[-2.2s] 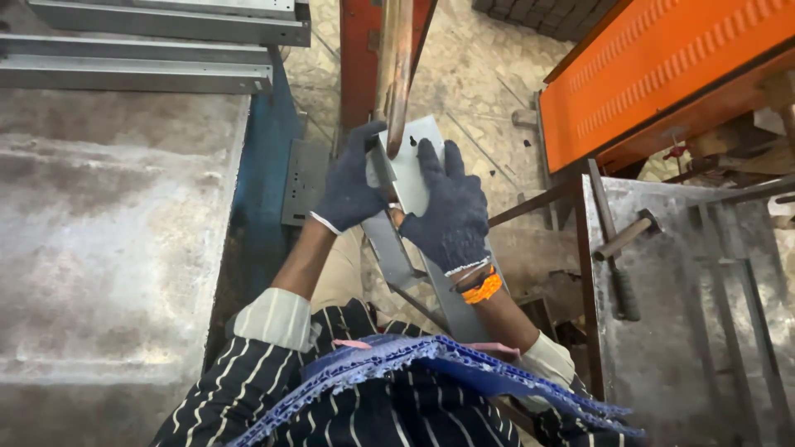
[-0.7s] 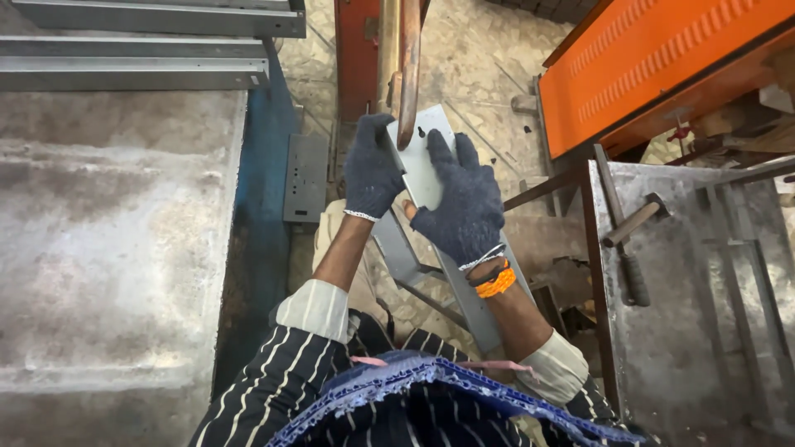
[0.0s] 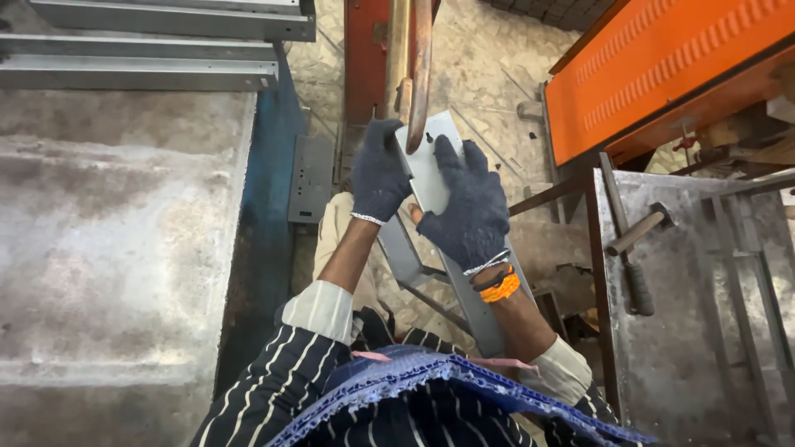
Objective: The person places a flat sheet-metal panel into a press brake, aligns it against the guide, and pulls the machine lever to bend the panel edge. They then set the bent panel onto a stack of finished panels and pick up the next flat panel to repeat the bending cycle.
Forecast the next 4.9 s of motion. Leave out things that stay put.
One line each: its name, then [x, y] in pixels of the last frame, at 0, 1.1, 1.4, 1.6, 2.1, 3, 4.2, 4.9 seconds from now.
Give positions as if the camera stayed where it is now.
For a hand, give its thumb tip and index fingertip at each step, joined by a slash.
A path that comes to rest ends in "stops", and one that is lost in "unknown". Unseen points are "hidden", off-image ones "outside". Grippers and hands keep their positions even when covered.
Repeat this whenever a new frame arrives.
grey sheet-metal frame with vents: [450, 236] [448, 235] [442, 233] [441, 233] [448, 228] [476, 204] [460, 246] [586, 339]
left hand: [421, 157]/[397, 125] [421, 156]/[394, 126] [409, 148]/[386, 122] [402, 142]/[384, 120] [409, 180]/[388, 126] [424, 188]/[383, 147] [421, 203]/[401, 148] [513, 239]/[520, 230]
right hand: [414, 210]/[441, 143] [414, 208]/[444, 139] [407, 200]/[440, 128] [409, 206]/[434, 132] [413, 203]/[433, 133] [437, 208]/[426, 142] [423, 230]/[463, 156] [596, 331]/[683, 274]

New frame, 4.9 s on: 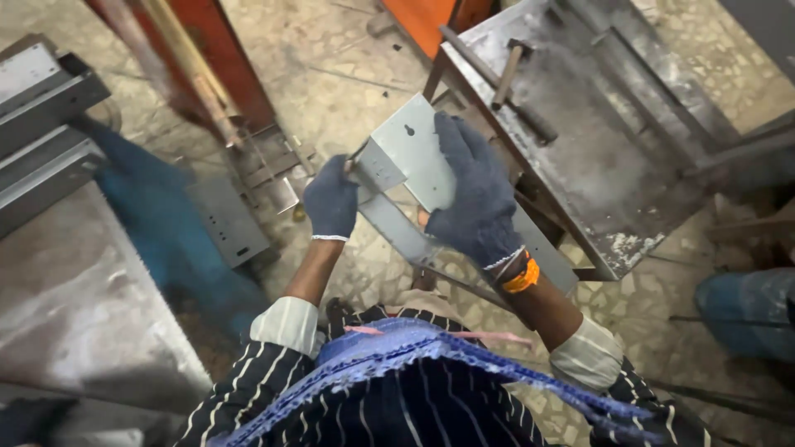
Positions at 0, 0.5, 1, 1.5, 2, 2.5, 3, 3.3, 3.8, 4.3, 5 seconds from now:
grey sheet-metal frame with vents: [441, 217] [477, 173] [436, 172] [426, 170] [382, 173] [370, 163] [372, 160] [371, 164] [387, 156] [386, 154] [378, 164]
hammer: [508, 75] [508, 75] [508, 75] [508, 75] [508, 75] [500, 87] [548, 119] [557, 125] [570, 133] [559, 129] [565, 120]
small flat metal strip: hidden [371, 98] [387, 91] [386, 98] [365, 104] [359, 105] [360, 91] [359, 84] [365, 73] [362, 74] [354, 91]
left hand: [349, 172]/[350, 160] [358, 106]/[367, 121] [377, 97]/[378, 111] [377, 104]/[377, 118] [358, 113]/[355, 127] [360, 105]/[355, 117] [355, 100]/[352, 116] [355, 92]/[351, 105] [358, 78]/[353, 92] [354, 82]/[350, 96] [349, 100]/[345, 109]
right hand: [427, 209]/[442, 117] [527, 173]/[590, 73] [535, 190]/[574, 119] [541, 183]/[563, 116] [497, 108]/[490, 112] [483, 108]/[478, 117] [547, 99]/[543, 107] [555, 106]/[545, 118] [568, 114]/[554, 117] [561, 103]/[541, 114] [564, 95]/[544, 111]

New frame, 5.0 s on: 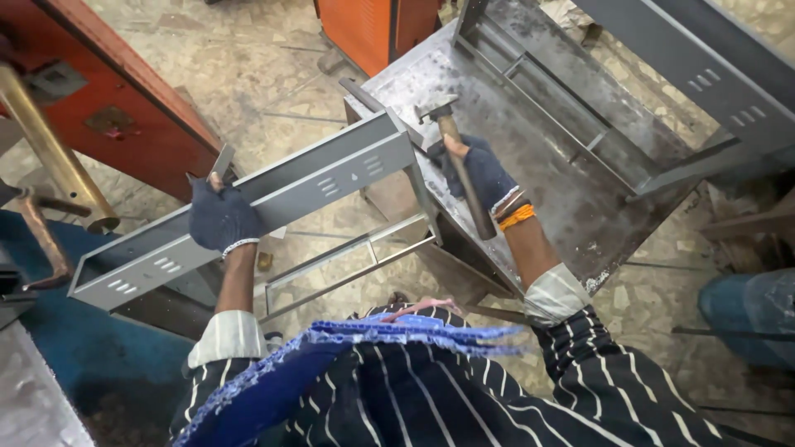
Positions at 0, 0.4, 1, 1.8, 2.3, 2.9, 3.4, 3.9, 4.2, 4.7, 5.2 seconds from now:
grey sheet-metal frame with vents: [267, 233] [265, 239] [234, 266] [200, 289] [166, 310] [158, 372] [96, 405] [84, 340] [86, 339] [56, 357] [39, 363]
hammer: [460, 161] [448, 183] [406, 107] [387, 101] stops
small flat metal strip: [222, 163] [216, 168] [201, 199] [196, 274] [135, 298] [59, 329] [4, 345] outside outside outside [41, 313]
left hand: [215, 174]/[218, 182] [212, 182]/[214, 191] [197, 211]/[201, 226] [176, 269]/[171, 267] outside [40, 359]/[75, 357] outside/[34, 367] outside/[2, 305] outside/[6, 302] outside/[7, 322] [25, 332]/outside
right hand: [448, 139]/[435, 155] [436, 162]/[428, 177] [414, 123]/[420, 108] [220, 277]/[223, 261] [242, 281]/[261, 255] [230, 275]/[231, 260] [124, 339]/[97, 257] [86, 280]/[58, 195] [89, 275]/[63, 198] [74, 305]/[45, 214] [62, 317]/[52, 308]

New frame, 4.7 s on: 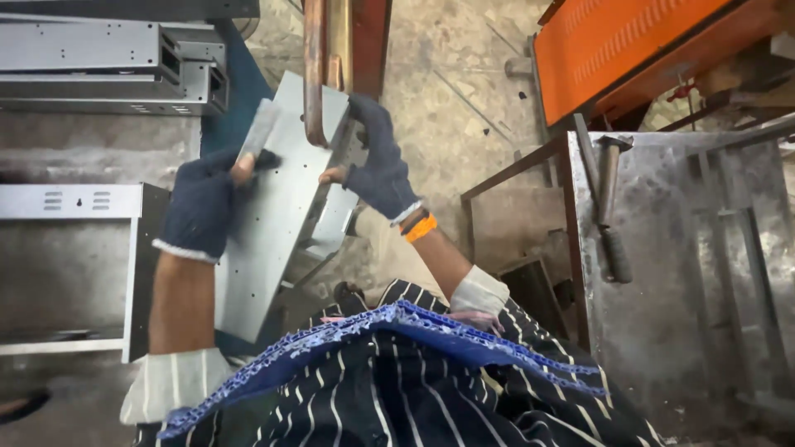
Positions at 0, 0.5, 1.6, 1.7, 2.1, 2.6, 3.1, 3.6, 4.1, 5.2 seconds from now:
grey sheet-metal frame with vents: [276, 211] [272, 211] [280, 223] [279, 222] [280, 223] [280, 219] [279, 217] [278, 215] [277, 217] [284, 229]
small flat metal strip: [258, 132] [305, 176] [349, 105] [346, 102] [340, 100] [336, 92] [346, 98] [351, 105] [350, 112] [349, 123]
left hand: [244, 155]/[261, 158] [285, 182]/[265, 123] [294, 157]/[274, 108] [295, 157]/[274, 108] [296, 158]/[276, 111] [294, 151]/[274, 107] [295, 142]/[277, 102] [293, 142]/[283, 105] [288, 142]/[280, 111] [292, 160]/[279, 134]
right hand: [316, 182]/[351, 100] [314, 190]/[315, 178] [359, 112]/[360, 87] [354, 109]/[348, 91] [346, 102]/[334, 98] [346, 99]/[329, 89] [347, 103]/[332, 87] [349, 110]/[340, 91] [345, 116]/[337, 97] [348, 125]/[342, 112]

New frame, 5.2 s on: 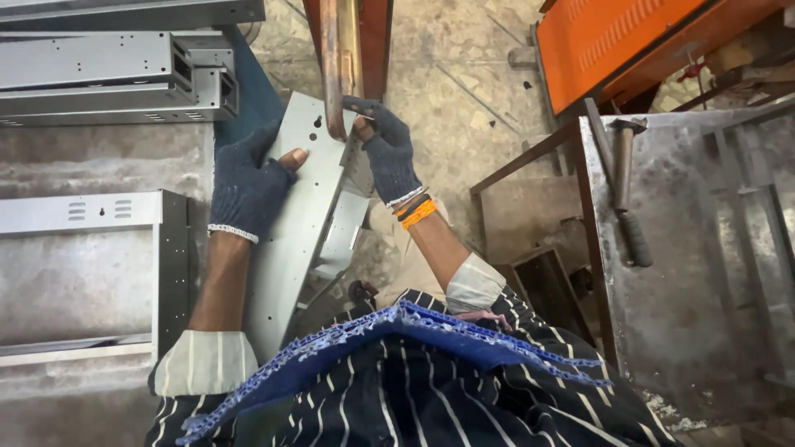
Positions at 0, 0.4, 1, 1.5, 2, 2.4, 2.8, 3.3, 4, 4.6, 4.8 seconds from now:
grey sheet-metal frame with vents: [298, 223] [298, 224] [299, 224] [298, 220] [299, 223] [299, 221] [297, 223] [299, 211] [274, 199] [253, 186] [251, 188]
small flat metal strip: [356, 114] [358, 116] hidden hidden hidden hidden hidden hidden [374, 158] [376, 152] [377, 150]
left hand: [302, 154]/[289, 129] [303, 157]/[287, 127] [302, 155]/[284, 126] [302, 151]/[289, 124] [306, 157]/[296, 127] [307, 159]/[294, 122] [307, 156]/[293, 120] [310, 129]/[298, 98] [296, 135]/[283, 105] [296, 122]/[275, 101] [293, 122]/[278, 109]
right hand: [356, 117]/[348, 104] [357, 121]/[348, 107] [324, 160]/[348, 104] [327, 158]/[350, 100] [331, 163]/[355, 108] [329, 163]/[356, 107] [329, 162]/[357, 110] [340, 136]/[363, 89] [360, 171]/[360, 102] [357, 191]/[360, 117] [362, 193]/[359, 123]

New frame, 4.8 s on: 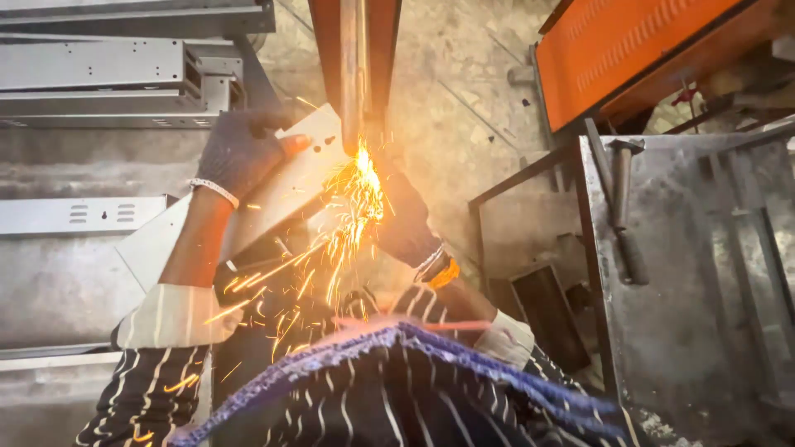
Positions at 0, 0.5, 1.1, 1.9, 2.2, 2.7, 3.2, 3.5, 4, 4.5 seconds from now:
grey sheet-metal frame with vents: [261, 209] [286, 235] [279, 285] [337, 281] [395, 272] [711, 318] outside outside [743, 219] [743, 219]
small flat metal strip: [386, 175] [389, 170] [386, 194] hidden hidden hidden hidden hidden [593, 164] [372, 204]
left hand: [306, 146]/[290, 132] [301, 145]/[297, 163] [281, 197]/[284, 216] [320, 205]/[327, 216] [261, 188]/[276, 190] [448, 208]/[457, 196] [535, 220]/[535, 227] [538, 211]/[536, 223] [461, 224]/[451, 232] [259, 226]/[250, 225]
right hand: [370, 216]/[370, 149] [377, 189]/[380, 151] [400, 206]/[394, 192] [433, 269]/[426, 241] [450, 253]/[470, 238] [684, 246]/[737, 262] outside outside [583, 176]/[591, 152] [363, 209]/[364, 190]

